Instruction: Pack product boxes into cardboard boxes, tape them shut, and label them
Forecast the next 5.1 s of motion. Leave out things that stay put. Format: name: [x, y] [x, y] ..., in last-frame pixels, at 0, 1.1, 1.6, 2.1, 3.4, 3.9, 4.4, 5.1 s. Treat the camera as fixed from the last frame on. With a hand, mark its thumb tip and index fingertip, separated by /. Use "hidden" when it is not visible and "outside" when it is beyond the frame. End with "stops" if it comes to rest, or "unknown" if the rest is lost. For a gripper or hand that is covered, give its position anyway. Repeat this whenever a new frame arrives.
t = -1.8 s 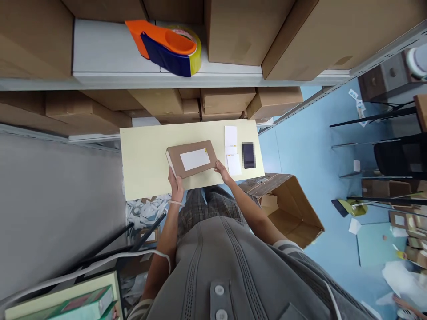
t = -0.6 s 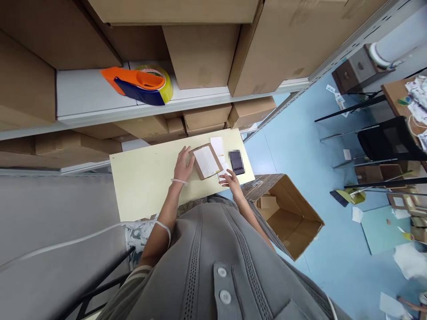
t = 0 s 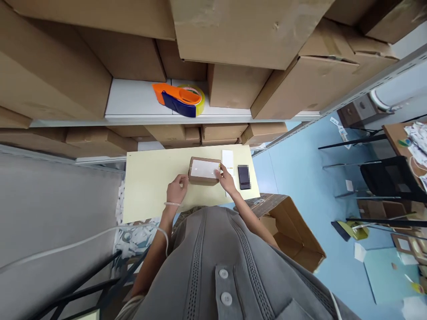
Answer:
small brown cardboard box: [204, 171] [193, 180] [190, 178] [192, 179] [204, 182] [194, 179] stops
left hand: [188, 179]/[189, 178] [181, 189]/[183, 193] [200, 195]/[202, 195] [174, 180]/[174, 175] [188, 187]/[188, 191] [179, 183]/[173, 183] [186, 184]/[176, 184] [184, 182]/[177, 182]
right hand: [216, 171]/[218, 164] [198, 171]/[201, 162] [178, 183]/[174, 175] [208, 182]/[207, 174] unknown

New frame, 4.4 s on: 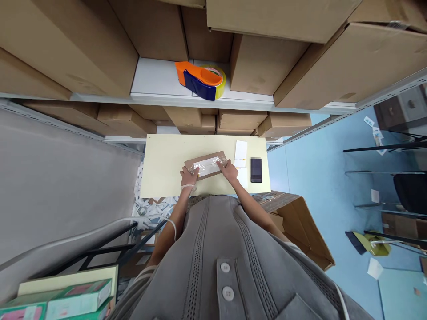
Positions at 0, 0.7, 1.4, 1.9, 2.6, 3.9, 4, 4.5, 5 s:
small brown cardboard box: [206, 166] [206, 164] [193, 164] [205, 166] [191, 166] [193, 166] [190, 166] [205, 167] [199, 168]
left hand: [198, 169]/[189, 168] [197, 167]/[190, 166] [176, 165]/[177, 160] [201, 183]/[206, 171] [174, 168]/[171, 158] [159, 173]/[171, 176] [157, 170]/[170, 173] [180, 177]/[181, 176] [181, 173]/[181, 172]
right hand: [217, 161]/[224, 164] [219, 160]/[224, 162] [217, 169]/[213, 171] [215, 180]/[210, 180] [214, 169]/[215, 176] [222, 170]/[217, 171] [219, 167]/[215, 166] [223, 162]/[226, 158] [220, 162]/[220, 160]

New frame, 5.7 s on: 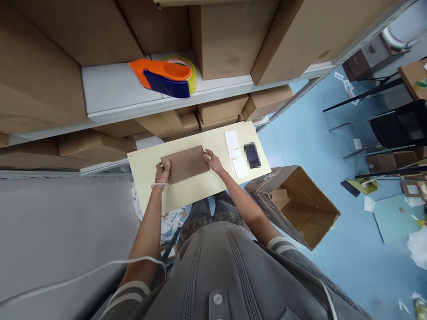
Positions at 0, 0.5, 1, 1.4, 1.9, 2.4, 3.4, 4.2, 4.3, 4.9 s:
white adhesive label: [240, 166] [238, 165] [238, 166] [239, 163] [236, 164] [225, 159] [218, 163] [195, 173] [189, 179] [164, 186]
left hand: [169, 163]/[164, 163] [214, 180]/[213, 173] [238, 182]/[241, 180] [241, 167]/[240, 168] [234, 165]/[231, 170] [236, 166]/[236, 161] [216, 159]/[216, 162] [190, 163]/[189, 166] [182, 168]/[182, 170] [158, 199]/[168, 194]
right hand: [204, 155]/[205, 150] [238, 175]/[243, 167] [243, 173]/[241, 168] [242, 173]/[240, 169] [247, 169]/[245, 165] [241, 166]/[239, 169] [247, 167]/[244, 166] [209, 178]/[210, 180] [201, 183]/[203, 185] [166, 200]/[167, 199]

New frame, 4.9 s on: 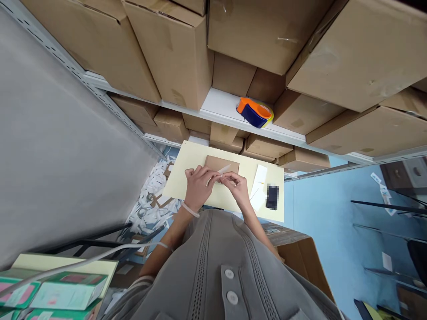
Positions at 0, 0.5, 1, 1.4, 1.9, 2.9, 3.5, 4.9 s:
small brown cardboard box: [222, 168] [222, 168] [222, 168] [222, 168] [222, 168] [222, 168] [220, 171] [215, 174]
white adhesive label: [223, 170] [203, 169] [146, 170] [105, 183] [77, 201] [220, 183] [228, 185] [219, 173]
white label backing paper: hidden hidden [164, 166] [159, 160] [131, 178] hidden hidden hidden
left hand: [216, 175]/[220, 177] [197, 171]/[199, 173] [132, 178]/[136, 180] [77, 205]/[80, 204] [71, 210]/[74, 210] [212, 186]/[213, 186] [202, 189]/[201, 175] [209, 173]/[206, 176]
right hand: [221, 179]/[220, 179] [203, 173]/[202, 174] [179, 166]/[179, 169] [183, 155]/[182, 157] [138, 174]/[129, 170] [231, 186]/[229, 186] [236, 189]/[235, 190] [235, 185]/[231, 181]

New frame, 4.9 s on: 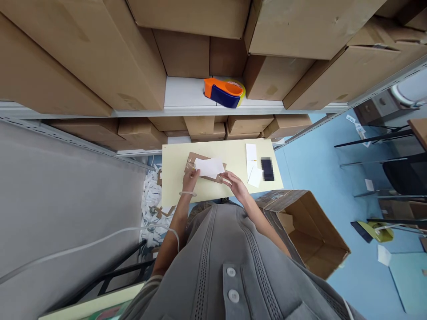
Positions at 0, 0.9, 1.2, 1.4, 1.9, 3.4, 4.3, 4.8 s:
small brown cardboard box: [206, 169] [206, 168] [206, 168] [206, 168] [206, 169] [206, 168] [230, 174] [301, 212]
white adhesive label: [209, 168] [206, 168] [207, 168] [207, 168] [206, 169] [207, 168] [232, 175] [301, 214]
left hand: [200, 171]/[198, 175] [196, 167]/[195, 170] [196, 167]/[195, 169] [196, 167]/[195, 168] [195, 177]/[194, 168] [183, 170]/[180, 164] [211, 170]/[214, 168] [285, 202]/[283, 199]
right hand: [228, 175]/[224, 171] [215, 189]/[215, 175] [213, 189]/[214, 176] [214, 188]/[214, 178] [217, 180]/[219, 167] [222, 180]/[228, 172] [254, 181]/[246, 192] [332, 231]/[314, 233]

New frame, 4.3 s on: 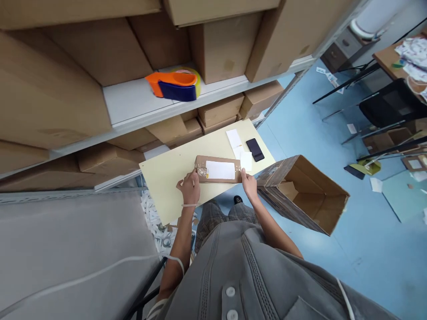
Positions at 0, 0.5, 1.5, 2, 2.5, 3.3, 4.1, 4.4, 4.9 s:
small brown cardboard box: [218, 170] [297, 181] [309, 189] hidden hidden hidden hidden hidden hidden
white adhesive label: [220, 170] [297, 182] [306, 189] hidden hidden hidden hidden hidden hidden
green and pink product box: hidden hidden hidden outside outside outside outside [167, 288] [190, 192]
left hand: [195, 174]/[199, 170] [279, 177]/[277, 175] [271, 194]/[271, 192] [212, 274]/[210, 260] outside outside outside outside/[160, 300] [187, 209]/[186, 201]
right hand: [243, 168]/[239, 181] [329, 189]/[313, 196] [310, 178]/[300, 175] [263, 201]/[253, 193] outside outside outside [169, 301]/[170, 276] [197, 201]/[196, 184]

